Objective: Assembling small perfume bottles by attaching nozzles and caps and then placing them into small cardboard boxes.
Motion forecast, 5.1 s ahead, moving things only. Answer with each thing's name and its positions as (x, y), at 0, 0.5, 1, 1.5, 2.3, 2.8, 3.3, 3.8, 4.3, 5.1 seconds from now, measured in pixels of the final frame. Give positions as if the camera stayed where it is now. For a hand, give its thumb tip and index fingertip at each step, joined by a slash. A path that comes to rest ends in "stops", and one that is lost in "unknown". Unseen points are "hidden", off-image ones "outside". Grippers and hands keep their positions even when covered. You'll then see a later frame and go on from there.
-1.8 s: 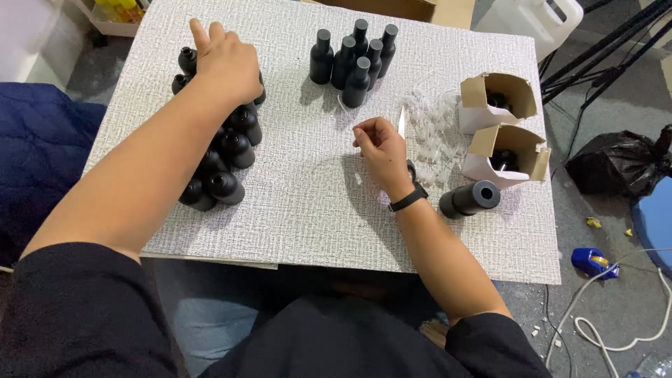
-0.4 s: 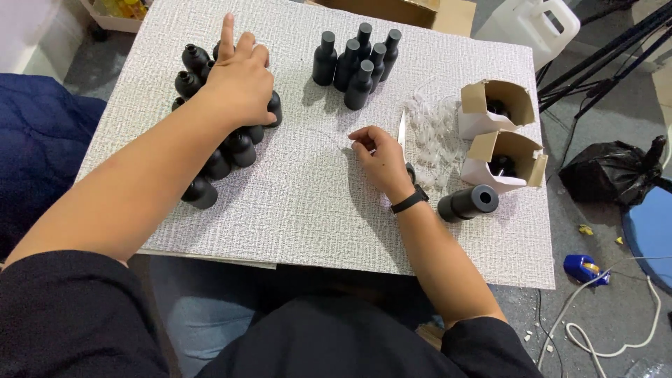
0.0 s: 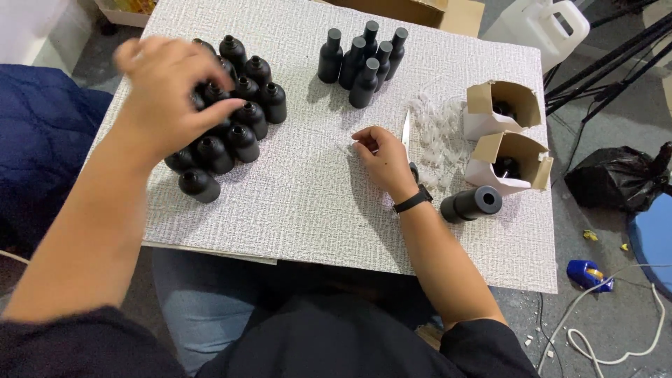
matte black perfume bottle: (200, 186) (199, 183) (254, 180) (342, 139) (323, 129) (325, 131) (330, 137) (324, 144) (331, 139) (331, 138)
clear spray nozzle with dip tube: (353, 145) (356, 150) (363, 137) (392, 114) (420, 104) (414, 108) (394, 114) (409, 110) (389, 115) (382, 123)
left hand: (244, 107)/(224, 96) (221, 191)/(173, 175) (270, 195)/(249, 160) (345, 127)/(347, 119) (340, 133)/(330, 117) (344, 133)/(335, 121) (348, 142)/(341, 128) (327, 125)/(336, 124) (340, 134)/(340, 120) (350, 146)/(345, 122)
right hand: (355, 144)/(354, 140) (358, 161)/(358, 146) (364, 140)/(366, 131) (392, 115)/(396, 107) (423, 110)/(429, 101) (414, 111)/(418, 102) (395, 116)/(400, 106) (406, 112)/(408, 103) (391, 118)/(394, 107) (383, 125)/(382, 116)

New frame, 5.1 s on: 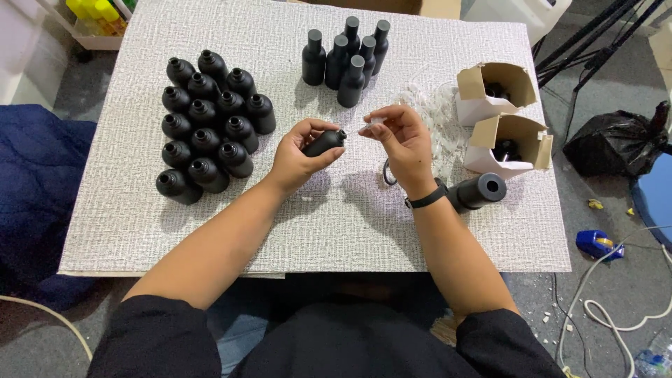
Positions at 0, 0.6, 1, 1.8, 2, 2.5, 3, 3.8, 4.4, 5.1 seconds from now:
matte black perfume bottle: (324, 143) (326, 147) (326, 148) (324, 145) (324, 146) (326, 147) (328, 155) stops
clear spray nozzle with dip tube: (375, 122) (375, 126) (371, 126) (357, 131) (354, 131) (353, 134) (351, 139) (343, 141) stops
left hand: (345, 149)/(336, 125) (349, 153)/(340, 129) (350, 154)/(342, 131) (341, 145)/(337, 130) (342, 147)/(339, 131) (342, 148)/(340, 134) (339, 148)/(342, 140) (335, 141)/(332, 141) (332, 137)/(330, 138) (333, 142)/(327, 140)
right hand: (376, 124)/(373, 114) (377, 124)/(379, 117) (372, 125)/(375, 120) (362, 129)/(359, 121) (363, 129)/(361, 119) (355, 136)/(357, 122) (354, 139)/(353, 128) (349, 145)/(347, 134) stops

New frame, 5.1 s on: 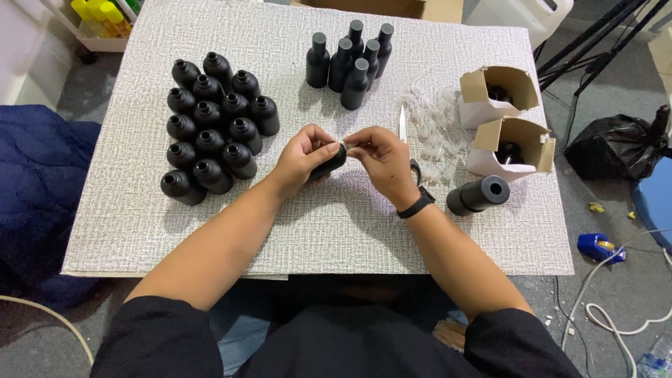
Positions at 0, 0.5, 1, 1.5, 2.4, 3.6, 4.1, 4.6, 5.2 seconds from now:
matte black perfume bottle: (328, 161) (335, 158) (338, 142) (345, 139) stops
clear spray nozzle with dip tube: (343, 144) (354, 136) (333, 115) (342, 108) (335, 112) stops
left hand: (337, 145)/(331, 143) (342, 146)/(344, 139) (323, 130)/(338, 119) (348, 105)/(344, 108) (329, 108)/(328, 103) (338, 112)/(336, 110) (337, 111)/(341, 101) (335, 111)/(329, 118) (338, 112)/(337, 111)
right hand: (348, 145)/(348, 138) (360, 138)/(357, 133) (329, 167)/(341, 141) (335, 160)/(354, 139) (328, 160)/(345, 141) stops

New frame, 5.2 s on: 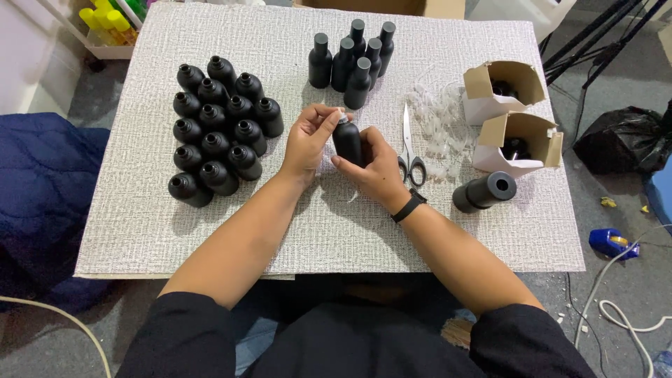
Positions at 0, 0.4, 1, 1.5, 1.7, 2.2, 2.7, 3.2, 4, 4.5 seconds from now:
matte black perfume bottle: (348, 143) (347, 142) (357, 128) (339, 139) (337, 140) (339, 146) (341, 148) (356, 144) (362, 159) (362, 161)
clear spray nozzle with dip tube: (342, 114) (341, 115) (360, 99) (366, 123) (364, 127) (367, 133) (365, 137) (368, 142) (372, 149) (372, 148)
left hand: (342, 112)/(340, 111) (339, 109)/(343, 110) (358, 127)/(364, 123) (339, 113)/(350, 132) (337, 115)/(349, 140) (341, 124)/(348, 140) (347, 128)/(346, 145) (364, 143)/(359, 143) (370, 176)/(368, 153) (369, 175)/(366, 153)
right hand: (332, 159)/(353, 145) (333, 158)/(353, 143) (345, 150)/(365, 131) (370, 128)/(380, 103) (366, 131)/(365, 118) (365, 134)/(365, 127) (366, 132)/(364, 135) (381, 119)/(375, 125) (527, 118)/(529, 112) (519, 153)/(498, 153)

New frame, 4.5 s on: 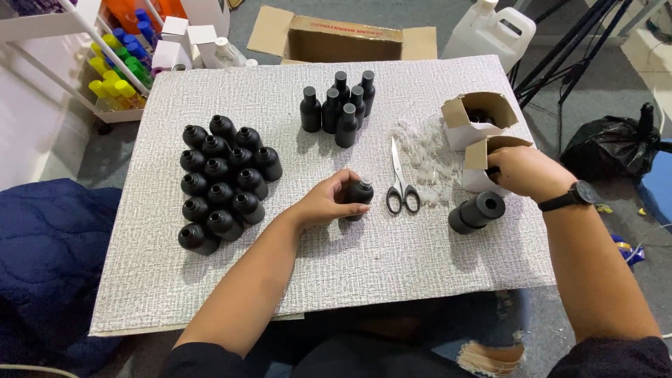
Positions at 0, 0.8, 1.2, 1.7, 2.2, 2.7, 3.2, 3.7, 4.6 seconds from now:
matte black perfume bottle: (358, 197) (357, 198) (358, 199) (345, 183) (324, 161) (324, 166) stops
clear spray nozzle with dip tube: (365, 185) (366, 184) (366, 185) (356, 161) (337, 139) (343, 146) (351, 156) (350, 158) (348, 167)
small glossy black collar cap: hidden hidden hidden (430, 145) (362, 145) (360, 155) (363, 155) (358, 156) (355, 166)
left hand: (365, 210)/(361, 190) (365, 211)/(362, 190) (366, 212)/(362, 190) (353, 176)/(357, 175) (334, 160)/(330, 149) (331, 162)/(326, 158) (341, 171)/(328, 155) (342, 175)/(326, 152) (337, 167)/(326, 160)
right hand: (504, 175)/(485, 176) (497, 170)/(483, 166) (499, 155)/(501, 144) (442, 149)/(435, 132) (363, 150)/(363, 135) (369, 156)/(367, 153) (371, 153)/(370, 151) (361, 159)/(359, 147) (355, 167)/(355, 158)

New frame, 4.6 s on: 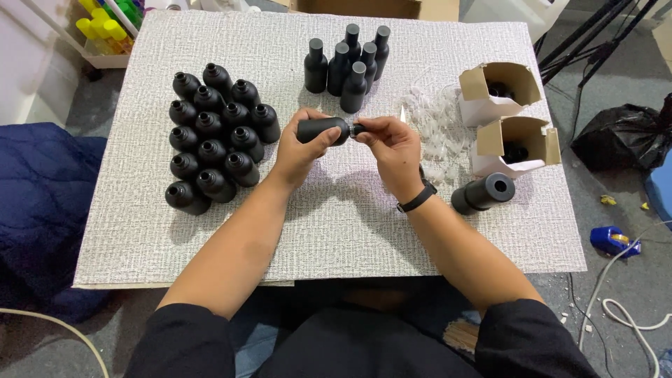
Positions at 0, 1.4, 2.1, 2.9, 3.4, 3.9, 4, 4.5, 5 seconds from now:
matte black perfume bottle: (322, 131) (330, 134) (321, 126) (325, 122) (306, 132) (312, 154) (313, 156) (316, 165) (317, 177)
small glossy black collar cap: (359, 130) (361, 133) (355, 120) (366, 120) (351, 123) (364, 154) (365, 156) (361, 166) (363, 179)
black cylindrical cap-pressing tool: (483, 194) (483, 194) (483, 194) (475, 199) (439, 213) (432, 157) (426, 157) (412, 164) (414, 180)
left hand: (340, 129)/(328, 121) (351, 144)/(332, 123) (334, 127)/(321, 116) (343, 124)/(331, 110) (324, 138)/(308, 111) (337, 165)/(319, 137) (338, 167)/(321, 139) (342, 179)/(325, 151) (342, 188)/(322, 162)
right hand: (359, 131)/(360, 121) (363, 126)/(358, 125) (407, 112)/(414, 85) (468, 220)/(470, 193) (427, 234)/(432, 192) (402, 185)/(416, 129) (398, 186)/(410, 128) (387, 193)/(394, 137) (384, 205)/(396, 152)

